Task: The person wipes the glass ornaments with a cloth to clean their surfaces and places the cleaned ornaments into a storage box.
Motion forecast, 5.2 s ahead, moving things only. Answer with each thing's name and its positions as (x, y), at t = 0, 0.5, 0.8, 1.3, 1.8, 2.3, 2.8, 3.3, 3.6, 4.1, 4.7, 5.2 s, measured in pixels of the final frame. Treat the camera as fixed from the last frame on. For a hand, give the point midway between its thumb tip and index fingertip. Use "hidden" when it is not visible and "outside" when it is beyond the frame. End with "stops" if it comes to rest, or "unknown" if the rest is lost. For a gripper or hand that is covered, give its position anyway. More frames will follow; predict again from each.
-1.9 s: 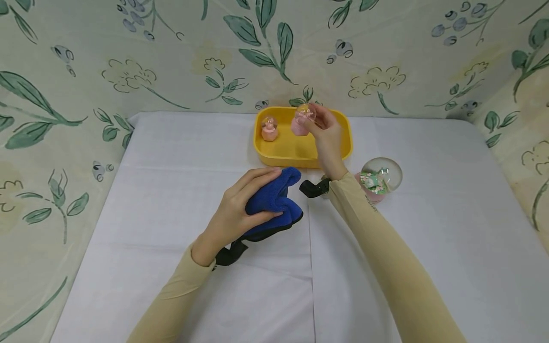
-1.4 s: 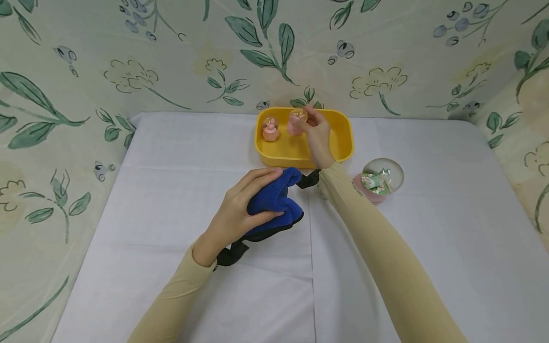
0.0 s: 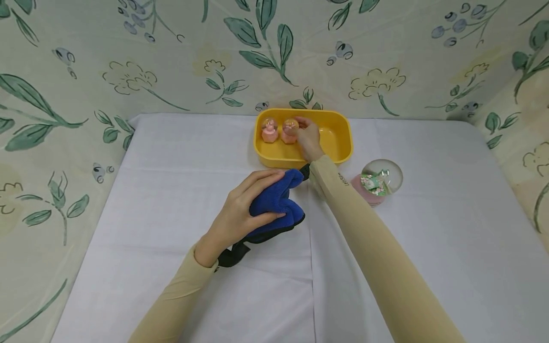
right hand: (295, 122) (298, 120) (304, 116) (335, 117) (347, 148) (344, 176) (338, 186) (333, 190) (331, 191) (333, 189) (340, 189) (342, 185)

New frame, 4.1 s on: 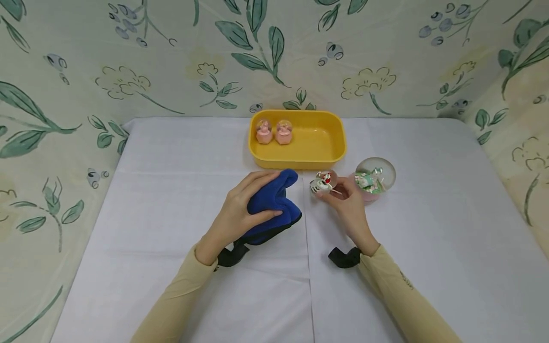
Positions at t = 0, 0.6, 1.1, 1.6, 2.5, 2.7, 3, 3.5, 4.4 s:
blue cleaning cloth: (274, 206) (275, 202) (276, 202) (281, 203) (290, 215) stops
Santa snow globe with white base: (324, 184) (330, 182) (326, 183) (313, 191) (310, 204) (305, 203) (308, 208) (306, 203) (304, 204)
left hand: (283, 194) (284, 190) (283, 189) (289, 186) (304, 199) (302, 200) (305, 207) stops
right hand: (327, 188) (333, 187) (335, 183) (330, 193) (326, 209) (324, 210) (326, 211) (322, 202) (321, 206)

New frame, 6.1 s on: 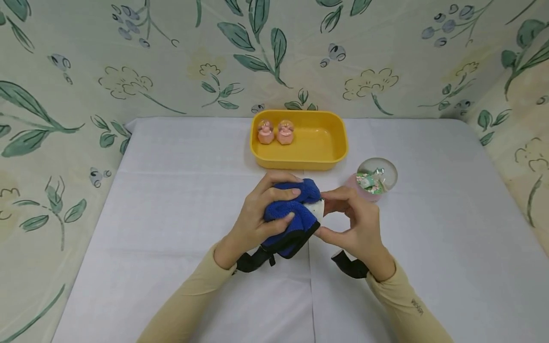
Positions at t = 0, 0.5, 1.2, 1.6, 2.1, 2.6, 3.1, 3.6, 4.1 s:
right hand: (323, 212) (321, 200) (320, 212) (319, 205) (321, 212) (322, 209) (321, 211) (323, 209) (318, 205)

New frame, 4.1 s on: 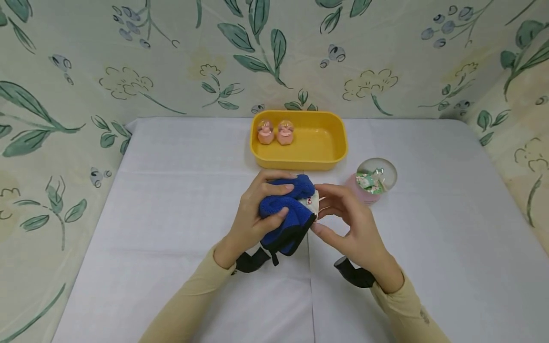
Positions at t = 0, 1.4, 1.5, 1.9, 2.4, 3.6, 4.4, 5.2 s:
Santa snow globe with white base: (301, 202) (304, 203) (300, 201) (302, 208) (304, 209) (308, 206) (306, 204) (312, 206)
left hand: (296, 199) (300, 202) (296, 197) (297, 201) (302, 211) (301, 205) (297, 199) (300, 209)
right hand: (318, 205) (320, 204) (319, 204) (321, 216) (321, 215) (324, 210) (317, 209) (329, 207)

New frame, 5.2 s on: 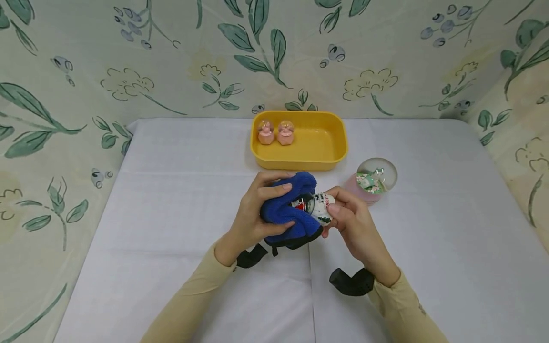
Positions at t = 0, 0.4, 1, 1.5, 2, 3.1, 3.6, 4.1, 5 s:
blue cleaning cloth: (288, 210) (282, 203) (278, 198) (280, 200) (285, 203) (299, 209) (297, 211) (293, 207) (296, 211)
Santa snow globe with white base: (312, 205) (319, 201) (327, 196) (335, 196) (332, 196) (321, 203) (318, 204) (311, 201) (314, 206)
left hand: (300, 206) (288, 196) (280, 188) (282, 190) (289, 190) (313, 198) (311, 203) (307, 201) (307, 211)

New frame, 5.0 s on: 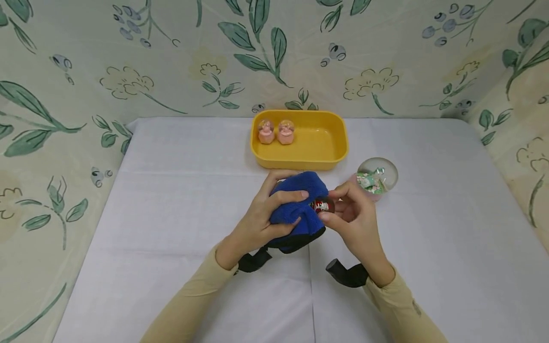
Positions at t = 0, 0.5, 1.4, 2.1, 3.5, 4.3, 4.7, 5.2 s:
left hand: (308, 211) (302, 200) (302, 200) (308, 210) (305, 207) (305, 204) (305, 207) (298, 202)

